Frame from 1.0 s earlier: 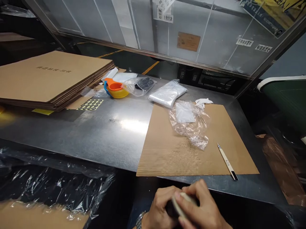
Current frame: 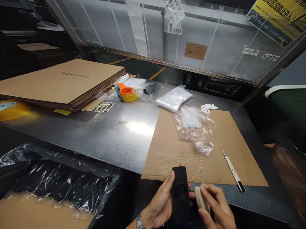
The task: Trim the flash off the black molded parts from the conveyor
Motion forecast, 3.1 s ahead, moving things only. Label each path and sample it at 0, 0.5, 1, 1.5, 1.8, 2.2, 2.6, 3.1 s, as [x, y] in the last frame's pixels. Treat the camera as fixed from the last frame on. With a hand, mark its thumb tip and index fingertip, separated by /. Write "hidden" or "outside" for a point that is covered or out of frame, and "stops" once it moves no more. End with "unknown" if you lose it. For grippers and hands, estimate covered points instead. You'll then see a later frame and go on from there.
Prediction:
black molded plastic shell: [181, 196] [179, 208] [175, 193] [170, 182] [175, 179] [176, 194] [183, 205] [183, 205]
beige wedge-shaped scraper: [201, 200] [187, 181] [174, 220] [185, 208] [188, 183] [203, 165] [206, 163] [206, 163]
left hand: [175, 171]/[185, 170] [174, 179]/[195, 192] [172, 170]/[182, 169] [166, 163]/[173, 166] [175, 170]/[165, 156] [182, 186]/[182, 176] [188, 203]/[192, 191] [189, 205]/[190, 194]
right hand: [202, 203]/[199, 185] [192, 191]/[184, 175] [173, 221]/[166, 208] [189, 206]/[182, 203] [192, 188]/[186, 178] [200, 170]/[198, 161] [193, 192]/[189, 188] [193, 195]/[190, 192]

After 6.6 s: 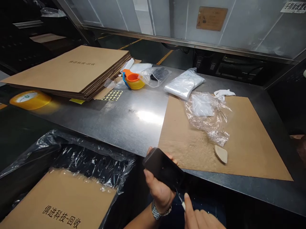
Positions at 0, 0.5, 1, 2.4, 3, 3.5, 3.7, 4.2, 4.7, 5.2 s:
black molded plastic shell: [164, 170] [165, 171] hidden [179, 171] [183, 172] [184, 170] [182, 169] [188, 176] [195, 182] [200, 201]
cream-handled utility knife: hidden hidden [200, 193] [202, 196] [201, 197] [201, 199] [202, 212] [244, 160] [249, 165] [249, 165]

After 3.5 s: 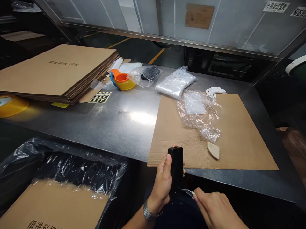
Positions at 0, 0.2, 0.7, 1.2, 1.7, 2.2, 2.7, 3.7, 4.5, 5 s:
black molded plastic shell: [176, 170] [174, 169] [181, 175] [188, 180] [192, 199] [189, 193] [189, 194] [189, 189] [178, 180] [180, 184]
cream-handled utility knife: [194, 196] [195, 209] [235, 155] [238, 159] [238, 159] [238, 159] [238, 159] [238, 159] [232, 154] [192, 185]
left hand: [170, 153]/[174, 147] [165, 153]/[171, 144] [175, 155]/[189, 166] [184, 161]/[192, 169] [189, 168]/[201, 186] [186, 166]/[198, 180] [187, 168]/[191, 166] [189, 168]/[199, 169] [174, 162]/[180, 157] [173, 166]/[175, 160]
right hand: [195, 195]/[200, 208] [191, 200]/[188, 220] [231, 151]/[229, 148] [181, 206]/[183, 200] [196, 173]/[193, 166] [207, 163]/[202, 164] [196, 170]/[193, 169] [203, 176]/[199, 167] [232, 155]/[232, 155] [192, 193]/[188, 180]

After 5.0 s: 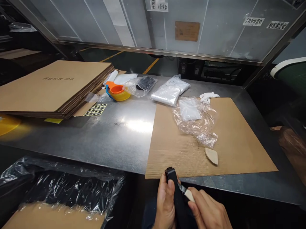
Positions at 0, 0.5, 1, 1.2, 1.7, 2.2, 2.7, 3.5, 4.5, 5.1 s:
black molded plastic shell: [178, 196] [176, 197] [176, 197] [173, 199] [176, 198] [177, 198] [178, 198] [178, 198] [177, 198] [181, 202]
cream-handled utility knife: [190, 196] [188, 195] [187, 195] [189, 188] [187, 192] [185, 191] [185, 191] [185, 191] [191, 184] [191, 183]
left hand: [170, 178]/[173, 170] [169, 177]/[170, 170] [169, 178]/[171, 172] [168, 180]/[170, 173] [167, 178]/[170, 173] [169, 179]/[171, 175] [170, 179]/[171, 175] [168, 179]/[167, 172] [169, 179]/[172, 174] [176, 182]/[178, 174]
right hand: [191, 205]/[186, 190] [190, 205]/[186, 190] [190, 204]/[184, 191] [191, 197]/[185, 188] [189, 199]/[181, 189] [187, 198]/[180, 187] [187, 198]/[181, 186] [188, 200]/[183, 185] [190, 189]/[184, 189] [182, 173]/[181, 179]

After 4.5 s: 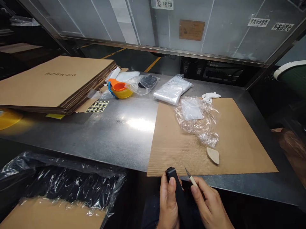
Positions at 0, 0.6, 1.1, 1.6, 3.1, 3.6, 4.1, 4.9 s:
black molded plastic shell: [179, 196] [182, 200] [186, 200] [184, 188] [190, 150] stops
cream-handled utility knife: [194, 182] [194, 182] [201, 182] [239, 154] hidden hidden [230, 150] [230, 150]
left hand: [172, 177]/[174, 173] [179, 180]/[180, 172] [183, 179]/[188, 174] [178, 169]/[177, 164] unknown
right hand: [193, 187]/[187, 187] [185, 171]/[184, 177] [193, 171]/[190, 174] [237, 155]/[237, 151] [192, 119]/[193, 119] [194, 117]/[195, 116] [199, 115]/[199, 113] [202, 111]/[200, 111]

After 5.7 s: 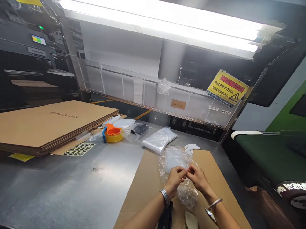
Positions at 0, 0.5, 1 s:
black molded plastic shell: [166, 217] [166, 217] outside
small clear plastic bag: [181, 167] [175, 176] [146, 202]
left hand: [188, 169]/[187, 173] [172, 185]/[176, 180] [132, 220]/[140, 210]
right hand: [185, 169]/[186, 171] [177, 190]/[178, 194] outside

